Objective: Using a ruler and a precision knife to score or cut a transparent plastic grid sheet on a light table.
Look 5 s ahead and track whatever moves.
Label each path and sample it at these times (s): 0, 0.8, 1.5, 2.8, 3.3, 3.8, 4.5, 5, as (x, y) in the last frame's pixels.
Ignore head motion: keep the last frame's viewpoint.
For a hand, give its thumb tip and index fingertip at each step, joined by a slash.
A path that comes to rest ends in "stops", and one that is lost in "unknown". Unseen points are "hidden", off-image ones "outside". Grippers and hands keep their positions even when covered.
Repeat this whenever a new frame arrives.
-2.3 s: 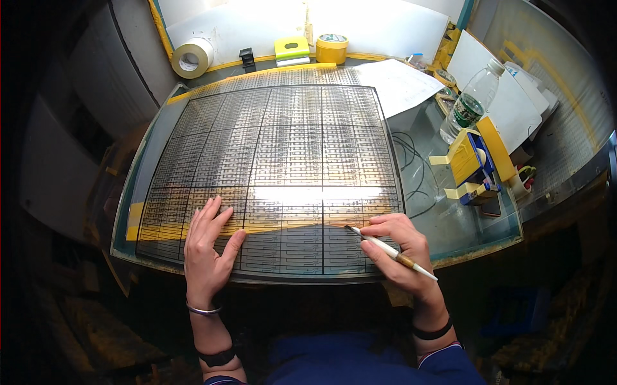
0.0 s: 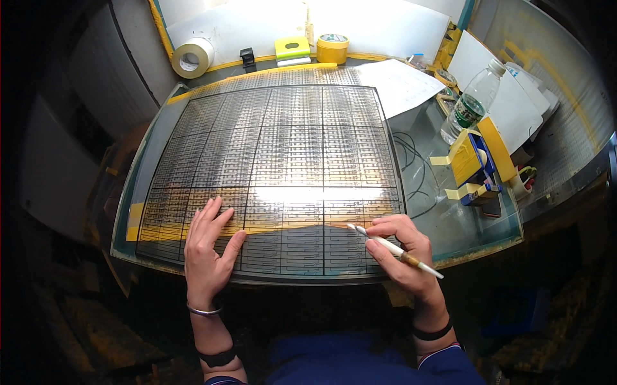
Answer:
white precision knife with a tan band: (396, 251) (398, 252) (393, 254) (393, 262) (395, 256) (405, 259) stops
right hand: (367, 244)/(370, 234) (368, 242)/(375, 243) (364, 249)/(367, 242) (364, 259)/(367, 255) (364, 250)/(371, 249) (367, 255)/(373, 255) (367, 253)/(373, 253) (366, 260)/(375, 262)

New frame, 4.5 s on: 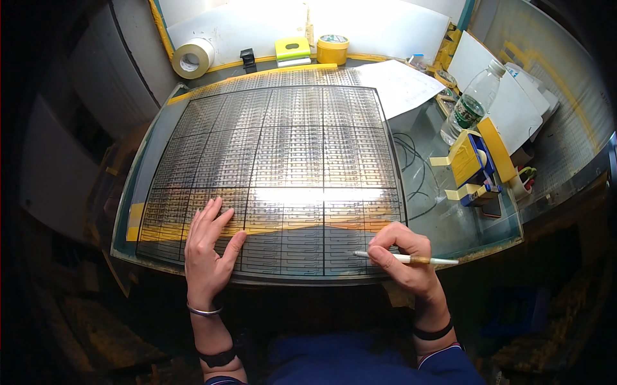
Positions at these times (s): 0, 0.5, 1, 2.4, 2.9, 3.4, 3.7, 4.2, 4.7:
white precision knife with a tan band: (405, 259) (409, 260) (394, 258) (395, 256) (407, 259) (389, 254) (409, 259) (394, 257) (410, 250)
right hand: (367, 253)/(373, 253) (366, 260)/(375, 263) (362, 252)/(367, 248) (362, 252)/(365, 241) (364, 258)/(373, 257) (361, 250)/(364, 238) (365, 256)/(376, 260) (362, 249)/(363, 235) (365, 254)/(373, 258)

